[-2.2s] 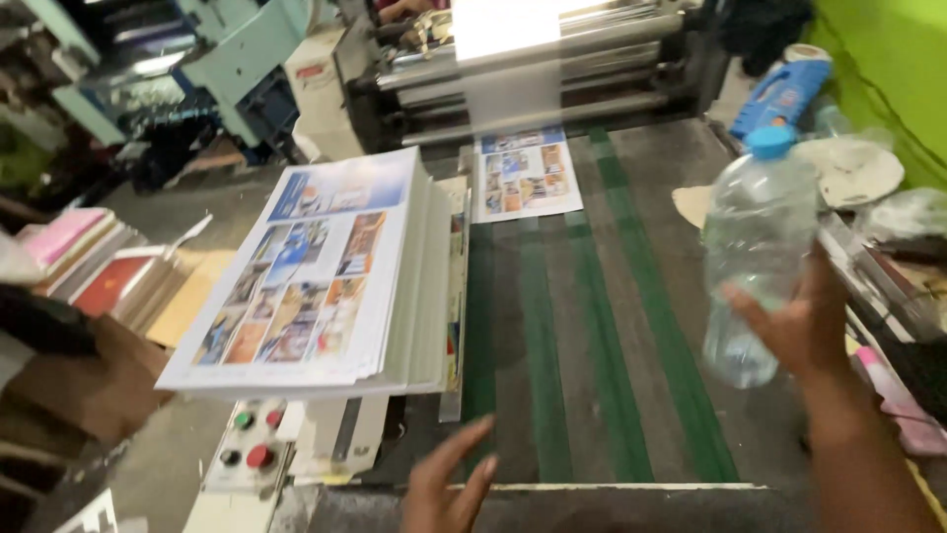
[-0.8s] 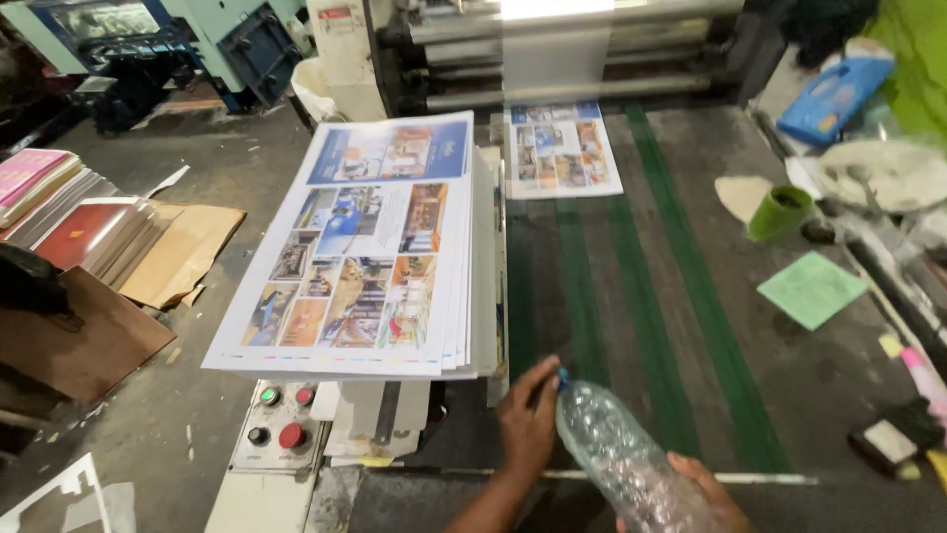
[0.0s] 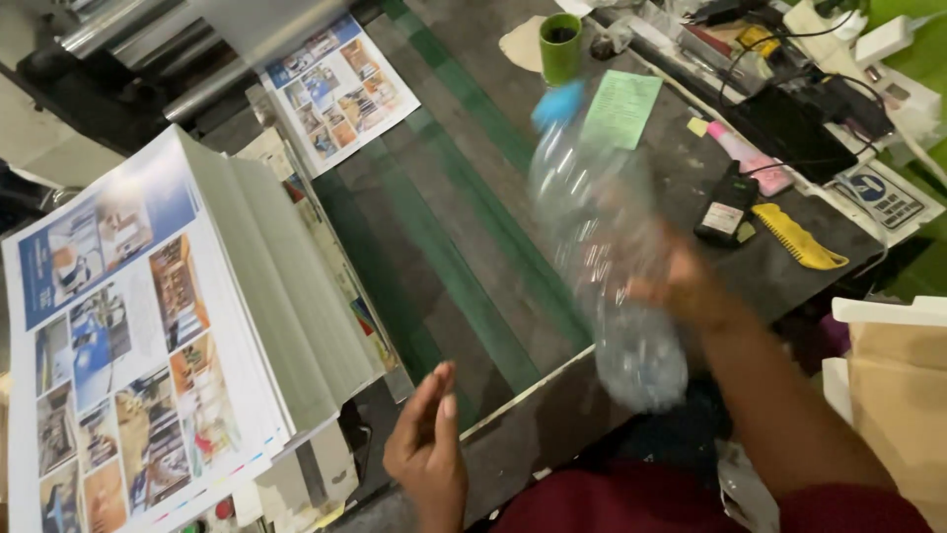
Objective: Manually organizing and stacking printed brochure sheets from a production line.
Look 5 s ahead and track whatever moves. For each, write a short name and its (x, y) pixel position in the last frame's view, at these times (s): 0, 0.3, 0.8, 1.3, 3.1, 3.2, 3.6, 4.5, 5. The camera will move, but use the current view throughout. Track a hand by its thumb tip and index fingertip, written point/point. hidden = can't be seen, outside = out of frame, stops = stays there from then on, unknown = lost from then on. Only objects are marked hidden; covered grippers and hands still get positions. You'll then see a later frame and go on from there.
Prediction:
clear plastic water bottle with blue cap: (610, 252) (690, 57) (682, 40) (637, 178) stops
printed brochure sheet: (126, 355) (126, 355) (126, 355) (126, 355) (126, 355) (126, 355) (126, 355) (138, 374) (282, 327)
left hand: (444, 398)/(433, 376) (423, 436)/(422, 417) (404, 460)/(404, 432) (504, 477)/(513, 376) (480, 417)/(416, 353) (466, 410)/(407, 353) (441, 407)/(381, 355) (260, 531)/(201, 506) (424, 509)/(403, 470)
right hand: (638, 283)/(615, 199) (673, 71)/(743, 0) (663, 98)/(751, 44) (524, 368)/(486, 284) unknown

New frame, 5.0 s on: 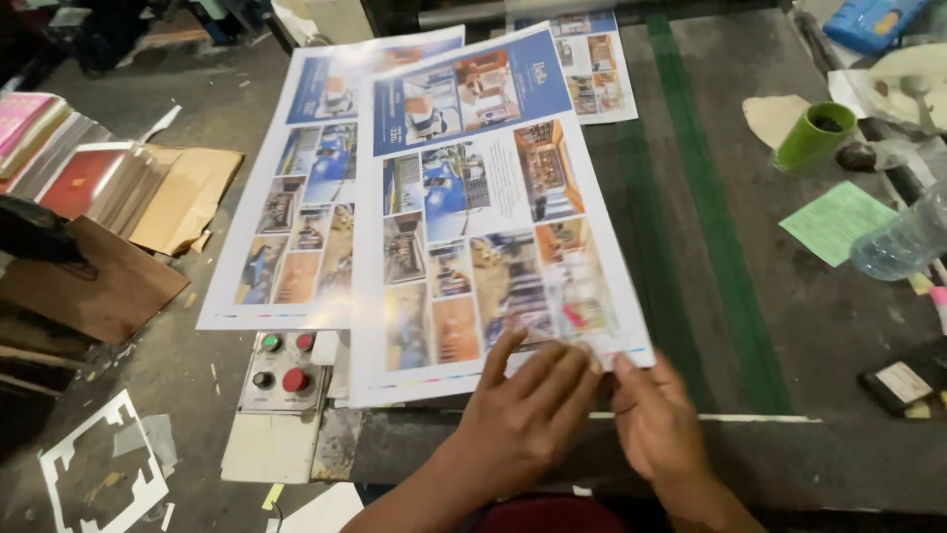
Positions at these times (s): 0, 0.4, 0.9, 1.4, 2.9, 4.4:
printed brochure sheet: (481, 215) (630, 241) (597, 251) (583, 223) (556, 177) (556, 177)
left hand: (578, 410)/(588, 367) (226, 380)/(221, 363) (261, 388)/(241, 392) (267, 377)/(247, 381) (259, 374)/(246, 374) (262, 377)/(247, 385)
right hand: (628, 361)/(614, 340) (734, 386)/(728, 369) (684, 353)/(675, 345) (666, 307)/(658, 305) (711, 395)/(721, 378) (707, 396)/(712, 384)

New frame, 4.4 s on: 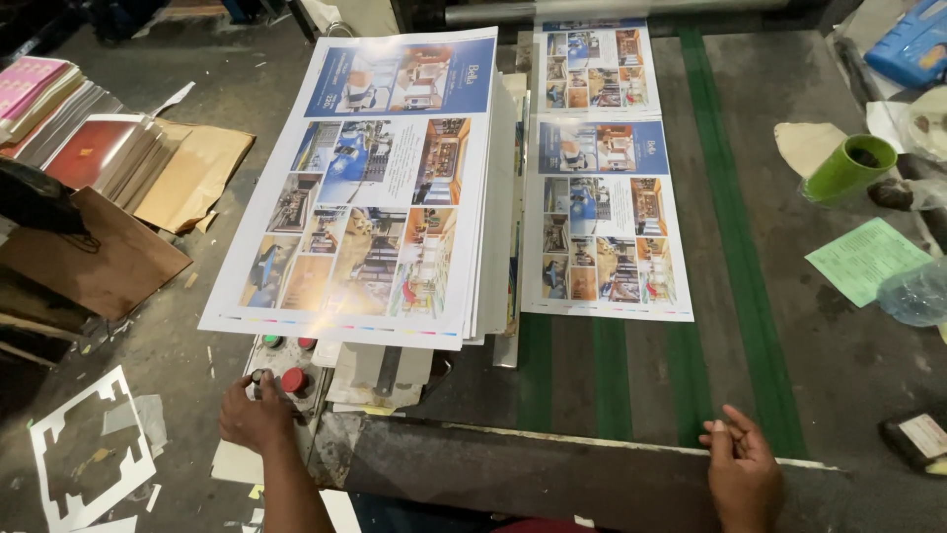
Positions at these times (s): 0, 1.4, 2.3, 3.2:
printed brochure sheet: (370, 175) (370, 175) (370, 175) (395, 204)
small black control knob: (262, 379) (263, 374) (241, 388) hidden
left hand: (268, 375)/(252, 383) (270, 372)/(254, 382) (378, 354)/(333, 311) (401, 379)/(393, 354)
right hand: (719, 425)/(725, 412) (714, 422)/(719, 408) (699, 400)/(703, 389) (581, 409)/(574, 387)

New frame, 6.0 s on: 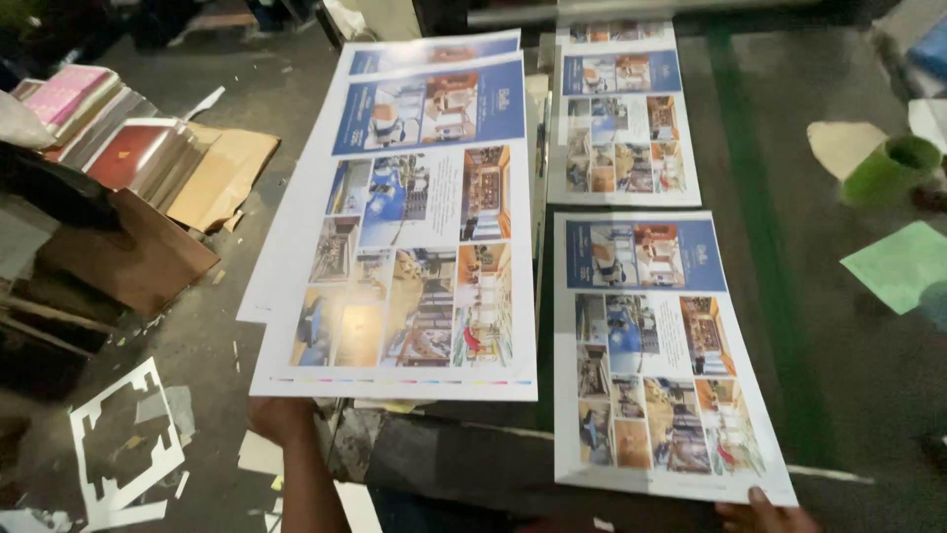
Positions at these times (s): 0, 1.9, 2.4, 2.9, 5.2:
printed brochure sheet: (654, 348) (659, 74) stops

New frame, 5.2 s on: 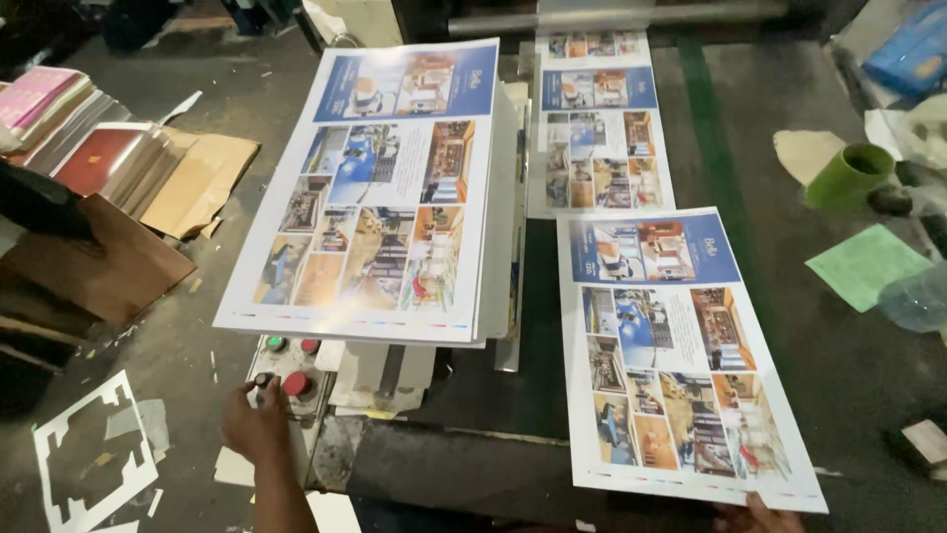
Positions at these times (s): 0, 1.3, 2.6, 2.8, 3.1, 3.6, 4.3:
printed brochure sheet: hidden (619, 291) (639, 227) stops
printed brochure sheet: (377, 181) (377, 181) (395, 201) (394, 177) (484, 191) (632, 283) (636, 340)
printed brochure sheet: hidden hidden (442, 356) (442, 356) (442, 356) (442, 356) (388, 195)
left hand: (276, 381)/(248, 390) (241, 384)/(205, 382) (374, 360)/(382, 332) (335, 308)/(335, 297) (525, 395)/(528, 368) (425, 395)/(400, 364) (383, 368)/(380, 335)

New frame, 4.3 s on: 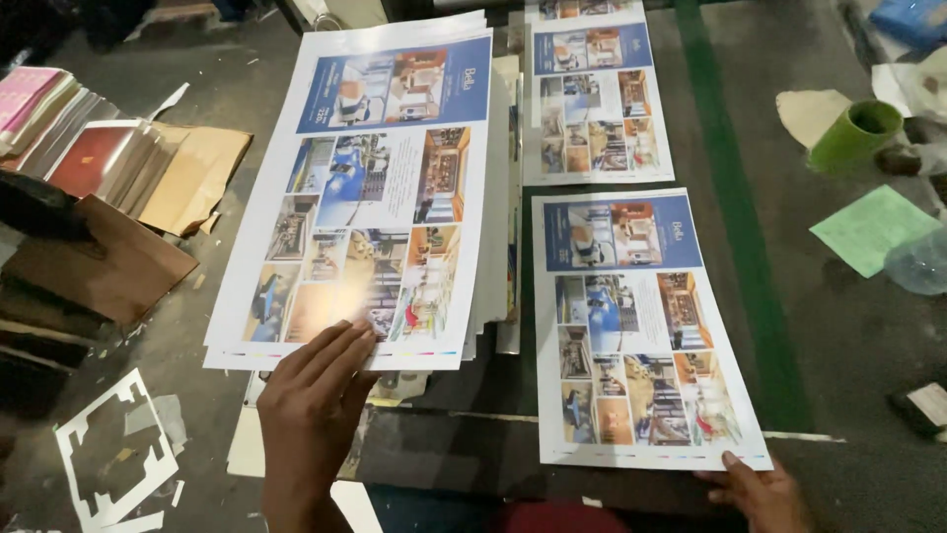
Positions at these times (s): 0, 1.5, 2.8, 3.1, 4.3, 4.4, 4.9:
printed brochure sheet: (636, 326) (590, 145) stops
printed brochure sheet: (370, 192) (520, 262) (656, 344) (651, 340) (614, 293) (613, 284) (609, 250)
left hand: (372, 367)/(367, 335) (569, 458)/(558, 412) (276, 379)/(261, 393) (276, 382)/(261, 391) (289, 370)/(268, 354) (353, 366)/(331, 342) (382, 390)/(375, 344)
right hand: (730, 457)/(728, 447) (647, 389)/(629, 372) (760, 482)/(763, 459) (758, 487)/(760, 460) (693, 409)/(685, 411) (690, 391)/(682, 392) (684, 412)/(678, 396)

